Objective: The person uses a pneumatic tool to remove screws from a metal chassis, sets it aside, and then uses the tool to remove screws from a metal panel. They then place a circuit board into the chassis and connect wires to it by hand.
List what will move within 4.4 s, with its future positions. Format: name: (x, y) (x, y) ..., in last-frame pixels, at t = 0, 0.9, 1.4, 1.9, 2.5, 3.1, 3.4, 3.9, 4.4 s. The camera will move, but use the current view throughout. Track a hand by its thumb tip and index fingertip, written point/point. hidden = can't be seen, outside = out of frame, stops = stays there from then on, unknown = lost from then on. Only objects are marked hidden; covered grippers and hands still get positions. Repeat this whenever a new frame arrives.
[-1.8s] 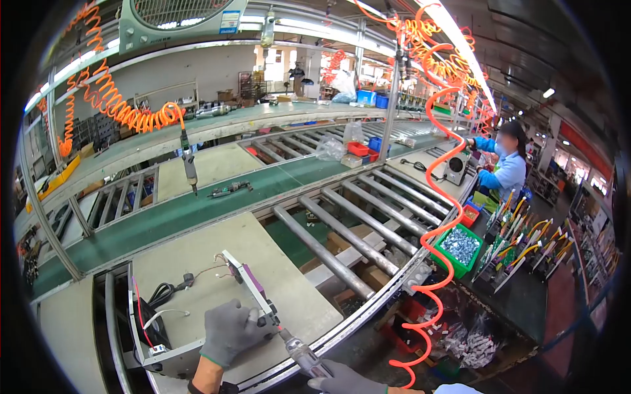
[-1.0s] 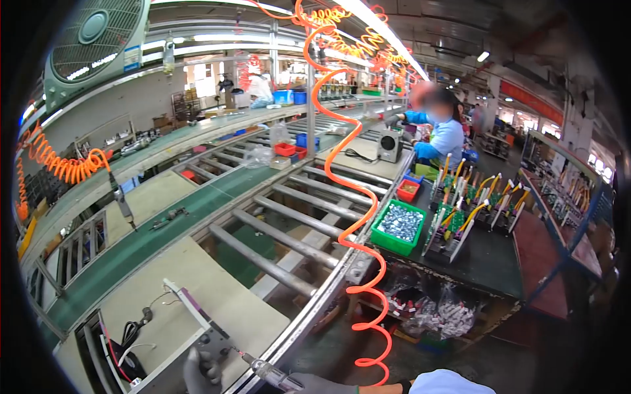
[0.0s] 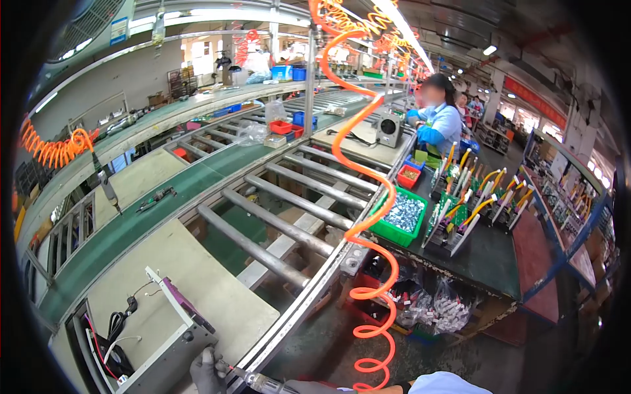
silver pneumatic screwdriver: (266, 384) (271, 391) (263, 374) (258, 372) (271, 375) (273, 374) (271, 373) (286, 379) (348, 333)
metal chassis with fan and purple panel: (163, 361) (163, 361) (163, 361) (153, 367) (159, 361) (163, 372) (166, 374) (162, 372) (147, 344)
left hand: (206, 350)/(213, 351) (216, 362)/(220, 355) (202, 358)/(197, 350) (194, 336)/(180, 344) (201, 336)/(197, 350) (206, 337)/(203, 342) (199, 337)/(194, 343) (179, 362)/(159, 344) (153, 356)/(143, 357)
right hand: outside outside outside/(273, 387) (258, 389)/(264, 383) outside/(281, 387) (277, 392)/(281, 385) (277, 391)/(284, 386) outside/(302, 389) (352, 343)/(358, 327)

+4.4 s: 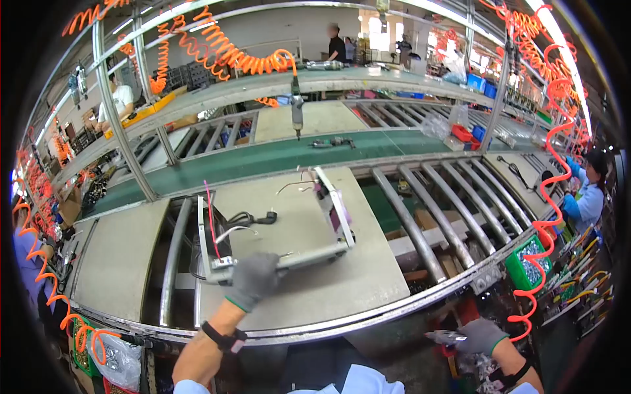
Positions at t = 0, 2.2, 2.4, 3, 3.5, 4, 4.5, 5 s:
metal chassis with fan and purple panel: (281, 258) (288, 273) (295, 271) (289, 275) (277, 281) (279, 274) stops
green circuit board with blue capacitors: hidden hidden hidden hidden (220, 369) (294, 311) (286, 286) (281, 270)
right hand: (454, 347)/(462, 338) (351, 291)/(362, 271) (348, 287)/(359, 270) (349, 287)/(351, 274) (351, 287)/(353, 275) (322, 328)/(325, 298) (308, 285)/(304, 291) (305, 265)/(301, 271)

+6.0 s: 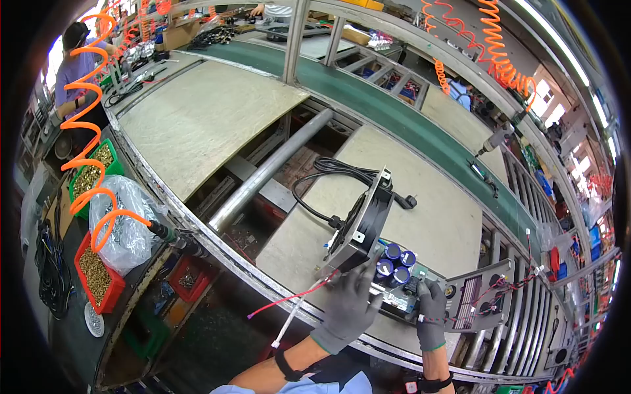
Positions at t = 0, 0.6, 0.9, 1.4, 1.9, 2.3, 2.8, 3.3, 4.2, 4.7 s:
metal chassis with fan and purple panel: (409, 288) (402, 286) (401, 283) (398, 283) (395, 283) (392, 280) (392, 282) (395, 284) (393, 281) (399, 287)
left hand: (380, 294)/(374, 266) (364, 302)/(365, 281) (364, 302)/(367, 281) (365, 303)/(367, 283) (365, 302)/(367, 283) (365, 294)/(359, 286) (363, 294)/(356, 286) (363, 304)/(359, 286) (366, 306)/(360, 285) (366, 305)/(363, 288)
right hand: (421, 284)/(416, 283) (422, 282)/(417, 284) (421, 283)/(414, 284) (419, 283)/(414, 284) (419, 284)/(420, 284) (441, 280)/(447, 273) (412, 254)/(431, 230) (382, 242)/(397, 229) (382, 253)/(394, 237) (427, 225)/(427, 218)

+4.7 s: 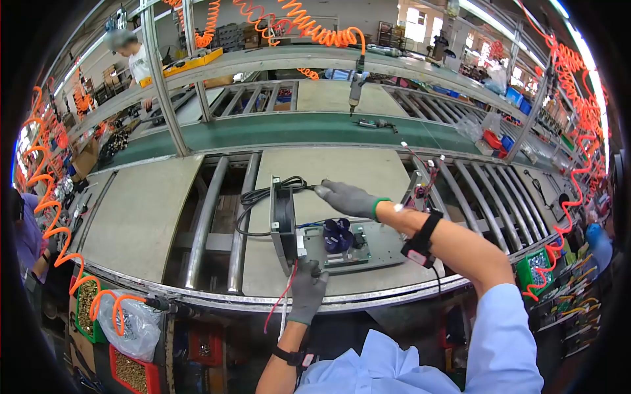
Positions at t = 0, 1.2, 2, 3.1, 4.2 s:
pneumatic screwdriver with green and black top: (356, 88) (350, 84) (394, 245) (403, 245) (404, 251)
small round dish of silver screws: outside outside outside (346, 316) (366, 295)
left hand: (326, 273)/(315, 263) (326, 283)/(319, 268) outside (360, 326)/(336, 303) (378, 301)/(363, 282)
right hand: (315, 191)/(323, 186) (345, 81)/(348, 84) (379, 259)/(371, 228) (384, 253)/(387, 238) (379, 259)/(385, 241)

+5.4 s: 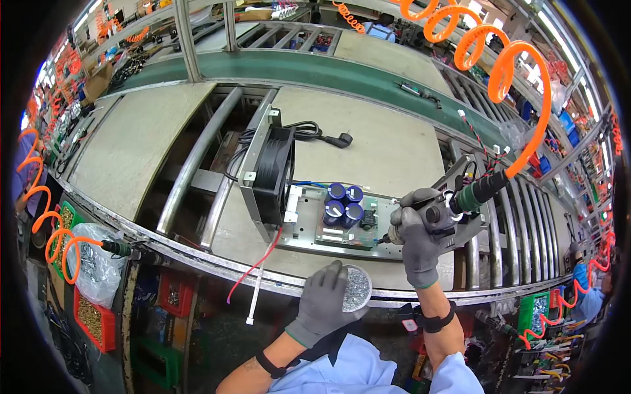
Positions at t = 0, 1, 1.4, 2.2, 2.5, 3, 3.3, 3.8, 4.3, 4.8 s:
pneumatic screwdriver with green and black top: (432, 216) (396, 251) (387, 243) (345, 193) (367, 208) (394, 253) (388, 248) (425, 164) (415, 151) (414, 150)
right hand: (402, 212)/(411, 195) (356, 252)/(363, 237) (350, 246)/(355, 232) (313, 202)/(314, 190) (325, 215)/(332, 193) (359, 254)/(366, 232) (352, 251)/(358, 236) (403, 155)/(411, 147) (394, 148)/(401, 143) (394, 146)/(400, 142)

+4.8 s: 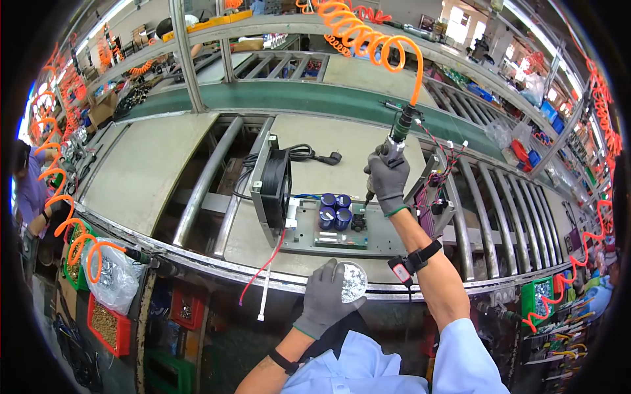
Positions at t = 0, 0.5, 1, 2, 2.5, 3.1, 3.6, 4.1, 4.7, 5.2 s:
pneumatic screwdriver with green and black top: (388, 158) (380, 237) (360, 226) (310, 143) (304, 58) (388, 57) (386, 61) (381, 59) (374, 56) (374, 56)
small round dish of silver screws: (350, 282) (349, 282) (348, 282) (346, 279) (349, 278) (349, 271) (350, 265) (349, 274) (218, 335) (121, 373)
left hand: (360, 298)/(342, 266) (360, 297)/(340, 270) (358, 295)/(340, 269) (358, 295)/(341, 265) (358, 296)/(344, 260) (358, 293)/(343, 258) (358, 292)/(341, 256) (358, 293)/(341, 253) (243, 344)/(198, 323) (127, 367)/(111, 368)
right hand: (371, 157)/(376, 153) (351, 244)/(354, 236) (341, 241)/(343, 230) (310, 157)/(313, 152) (299, 63)/(304, 64) (380, 52)/(383, 54) (377, 57)/(380, 59) (369, 72)/(375, 72) (321, 200)/(317, 191) (320, 186)/(318, 181)

